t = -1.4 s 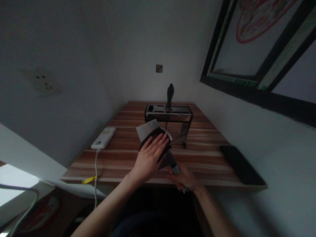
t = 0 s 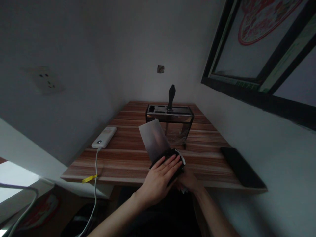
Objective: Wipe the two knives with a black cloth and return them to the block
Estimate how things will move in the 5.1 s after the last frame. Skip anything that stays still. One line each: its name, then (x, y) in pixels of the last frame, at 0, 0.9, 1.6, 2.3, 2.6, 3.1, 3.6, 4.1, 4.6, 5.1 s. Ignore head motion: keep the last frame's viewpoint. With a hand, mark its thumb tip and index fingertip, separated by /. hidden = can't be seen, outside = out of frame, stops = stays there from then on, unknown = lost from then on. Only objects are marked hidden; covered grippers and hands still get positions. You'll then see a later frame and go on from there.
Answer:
steel cleaver: (159, 146) (161, 155) (160, 154) (161, 150) (157, 144) (159, 147) (154, 141) (162, 157) (160, 154) (162, 156)
black cloth: (169, 161) (152, 128) (149, 123) (160, 144) (166, 157) (171, 163) (164, 154) (153, 132) (148, 124) (158, 141)
left hand: (177, 179)/(183, 163) (157, 140)/(162, 127) (153, 133)/(157, 119) (166, 158)/(172, 144) (174, 173)/(180, 160) (177, 181)/(184, 166) (171, 170)/(177, 156) (158, 145)/(163, 132) (151, 132)/(155, 118) (164, 155)/(170, 141)

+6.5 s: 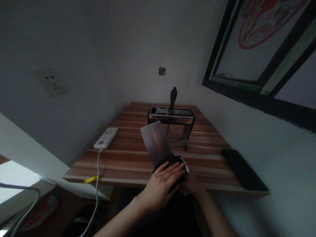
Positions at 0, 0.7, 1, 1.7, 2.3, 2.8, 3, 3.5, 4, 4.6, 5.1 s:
steel cleaver: (160, 150) (162, 153) (163, 156) (163, 157) (158, 145) (160, 148) (160, 150) (159, 149) (161, 151) (161, 156) (162, 157)
black cloth: (172, 166) (160, 145) (154, 129) (152, 127) (168, 159) (172, 166) (172, 166) (170, 164) (161, 146) (150, 126) (149, 127)
left hand: (179, 185)/(186, 172) (165, 158)/(172, 146) (158, 139)/(163, 127) (159, 139)/(164, 127) (175, 176)/(181, 163) (178, 185)/(186, 171) (179, 185)/(186, 171) (176, 182)/(183, 168) (165, 159)/(172, 147) (153, 134)/(157, 122) (156, 137)/(159, 124)
right hand: (172, 182)/(169, 171) (168, 177)/(172, 175) (168, 177)/(173, 176) (168, 178)/(172, 175) (169, 178)/(171, 178) unknown

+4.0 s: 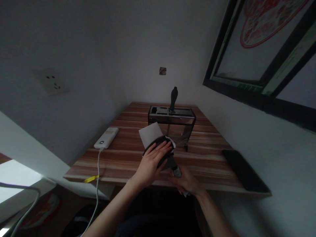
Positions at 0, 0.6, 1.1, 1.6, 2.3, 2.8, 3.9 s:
steel cleaver: (161, 151) (161, 156) (162, 157) (156, 140) (160, 150) (158, 146) (161, 156)
black cloth: (161, 146) (150, 126) (150, 127) (164, 153) (172, 167) (168, 160) (150, 126)
left hand: (165, 159)/(172, 147) (153, 134)/(158, 122) (156, 137)/(160, 124) (171, 168)/(177, 155) (177, 186)/(186, 172) (174, 176)/(182, 163) (154, 133)/(158, 123)
right hand: (168, 177)/(171, 176) (168, 179)/(173, 177) (167, 178)/(173, 177) (168, 177)/(170, 174) (173, 182)/(170, 169) (169, 178)/(169, 174) (168, 178)/(172, 177)

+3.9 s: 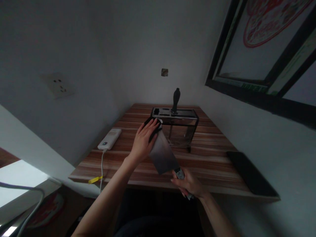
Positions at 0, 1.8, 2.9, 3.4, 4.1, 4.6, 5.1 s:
steel cleaver: (164, 158) hidden (165, 160) (164, 159) (160, 145) (162, 152) (160, 154)
black cloth: (153, 127) (174, 169) (155, 134) (151, 127) (169, 160) (174, 169) (171, 169)
left hand: (156, 135)/(160, 124) (179, 189)/(187, 176) (158, 145)/(163, 133) (156, 137)/(159, 125) (176, 176)/(182, 164) (178, 188)/(187, 175) (176, 187)/(184, 174)

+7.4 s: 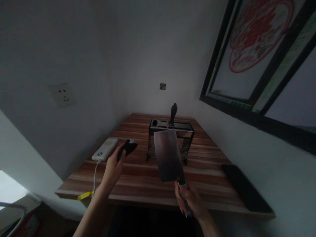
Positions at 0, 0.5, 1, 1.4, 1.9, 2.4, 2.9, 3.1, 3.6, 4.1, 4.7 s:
steel cleaver: (170, 161) (189, 158) (211, 145) (216, 117) (205, 87) (197, 91) (194, 100) (192, 101) (190, 103) (185, 111) (180, 127)
black cloth: (127, 148) (161, 174) (171, 183) (168, 183) stops
left hand: (125, 151)/(127, 144) (160, 178)/(167, 169) (173, 213)/(183, 189) (142, 139)/(143, 133) (150, 137)/(150, 131) (151, 140)/(150, 130) stops
right hand: (180, 186)/(176, 191) (194, 186)/(189, 188) (215, 175)/(211, 170) (241, 133)/(242, 130) (223, 73)/(240, 66) (200, 66)/(205, 64) (198, 81)/(202, 76) (193, 80)/(198, 77) (190, 86)/(194, 82) (186, 97)/(188, 91) (183, 111)/(179, 107)

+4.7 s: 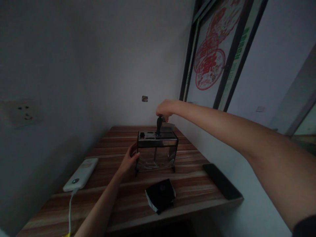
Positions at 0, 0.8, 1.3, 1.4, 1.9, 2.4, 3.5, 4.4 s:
steel cleaver: (165, 136) (162, 143) (161, 144) (162, 144) (160, 143) (160, 143) (160, 143) (172, 141)
transparent knife block with metal top: (157, 152) (157, 152) (157, 152) (157, 152) (157, 152) (157, 152) (157, 151) (171, 147)
left hand: (140, 152)/(137, 143) (140, 152)/(137, 143) (140, 152)/(137, 143) (140, 152)/(137, 143) (140, 152)/(138, 143) (139, 152)/(136, 143) (141, 152)/(139, 141) (155, 147)/(153, 137)
right hand: (167, 122)/(163, 119) (164, 127)/(160, 126) (162, 125)/(155, 122) (162, 125)/(155, 120) (169, 125)/(163, 116) (187, 131)/(184, 130) (175, 150)/(172, 139) (188, 145)/(184, 137)

